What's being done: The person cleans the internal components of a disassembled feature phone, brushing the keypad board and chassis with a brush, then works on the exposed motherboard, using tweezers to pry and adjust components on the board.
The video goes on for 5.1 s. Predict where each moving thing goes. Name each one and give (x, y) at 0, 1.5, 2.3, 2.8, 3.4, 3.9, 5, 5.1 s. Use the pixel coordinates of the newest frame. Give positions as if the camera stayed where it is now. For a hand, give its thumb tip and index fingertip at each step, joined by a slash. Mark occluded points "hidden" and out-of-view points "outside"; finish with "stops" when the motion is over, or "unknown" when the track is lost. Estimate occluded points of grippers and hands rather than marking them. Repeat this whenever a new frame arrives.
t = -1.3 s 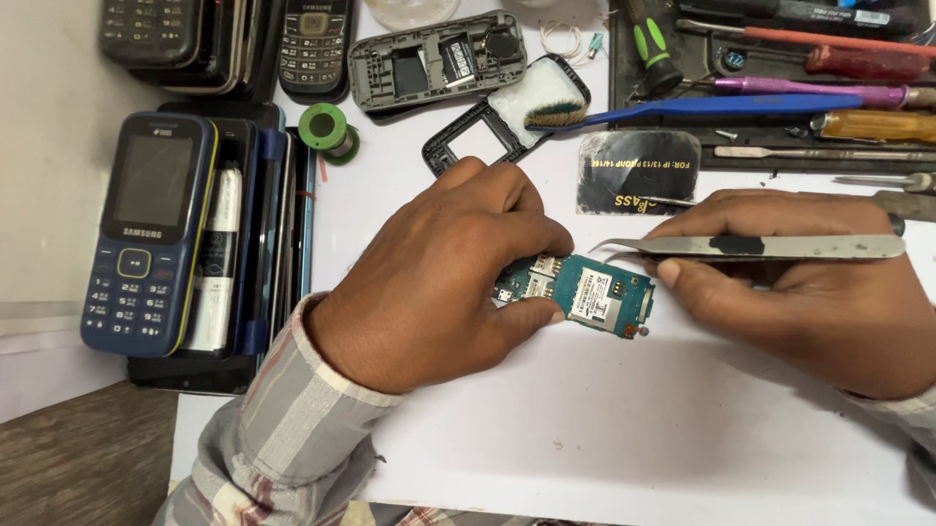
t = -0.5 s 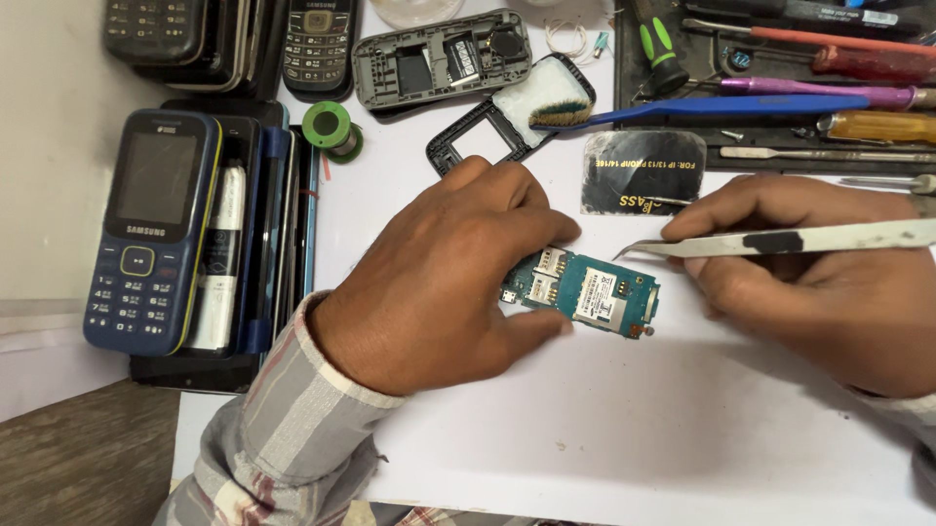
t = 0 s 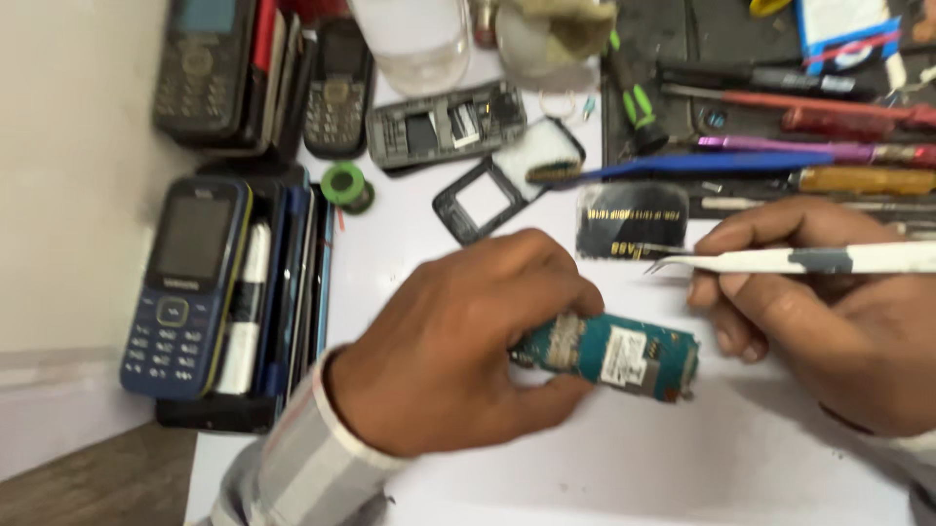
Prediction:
teal phone motherboard: (603, 351) (608, 378) (548, 272) (564, 301) (573, 305) (582, 307) (577, 296) (578, 296)
curved metal tweezers: (819, 260) (768, 335) (719, 317) (723, 338) (712, 334) (712, 330) (717, 329) (720, 330)
left hand: (575, 387)/(586, 316) (593, 417)/(627, 342) (454, 98)/(574, 210) (509, 153)/(589, 258) (569, 181)/(595, 273) (599, 179)/(602, 275) (555, 155)/(598, 253) (546, 155)/(598, 250)
right hand: (744, 275)/(715, 253) (669, 360)/(675, 350) (614, 307)/(600, 295) (614, 334)/(608, 321) (620, 335)/(612, 331) (612, 323)/(601, 308) (622, 319)/(619, 313) (622, 313)/(615, 319)

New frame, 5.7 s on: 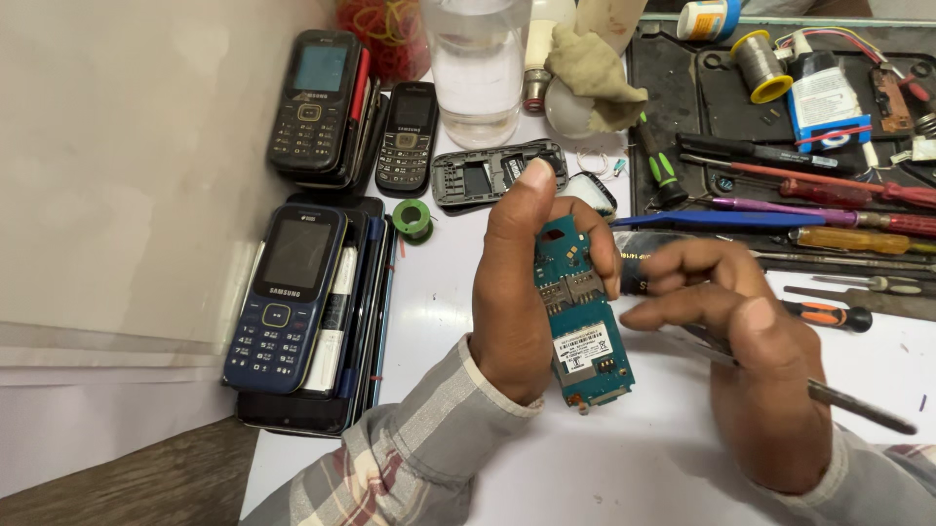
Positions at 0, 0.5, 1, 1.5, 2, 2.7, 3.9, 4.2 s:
teal phone motherboard: (576, 313) (593, 323) (600, 328) (602, 329) (596, 323) (581, 333) (556, 315) (560, 317)
curved metal tweezers: (790, 380) (717, 370) (703, 368) (701, 369) (708, 364) (783, 341) (779, 383) (776, 402)
left hand: (522, 175)/(593, 263) (560, 190)/(621, 276) (579, 191)/(628, 280) (587, 204)/(628, 286) (570, 189)/(621, 279) (528, 183)/(614, 282) (510, 158)/(581, 260) (517, 161)/(586, 271)
right hand: (767, 310)/(649, 325) (648, 356)/(639, 338) (645, 346)/(633, 345) (645, 344)/(637, 350) (648, 358)/(633, 344) (834, 276)/(711, 302) (707, 353)/(727, 314) (688, 387)/(705, 339)

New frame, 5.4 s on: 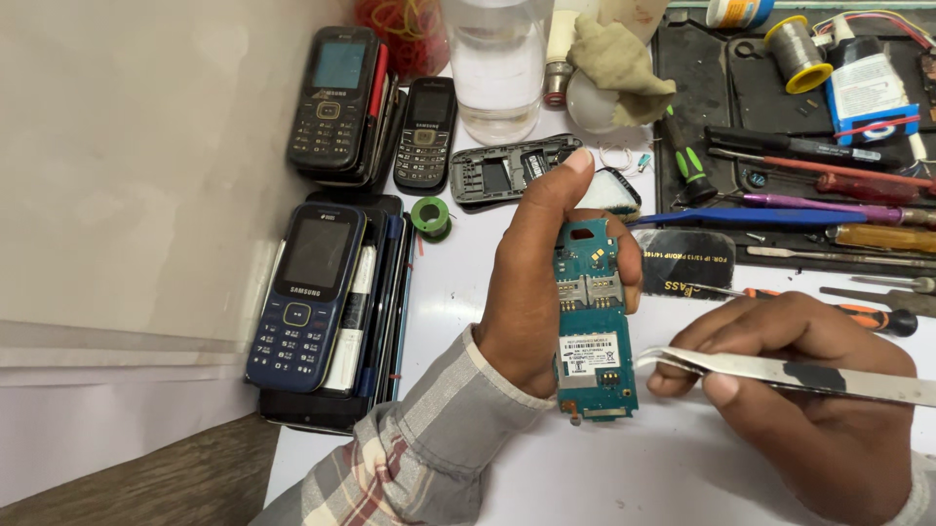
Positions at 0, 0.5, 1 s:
left hand: (569, 158)/(616, 268) (568, 156)/(615, 263) (557, 153)/(602, 248)
right hand: (718, 379)/(719, 364) (720, 383)/(719, 373) (715, 397)/(708, 380)

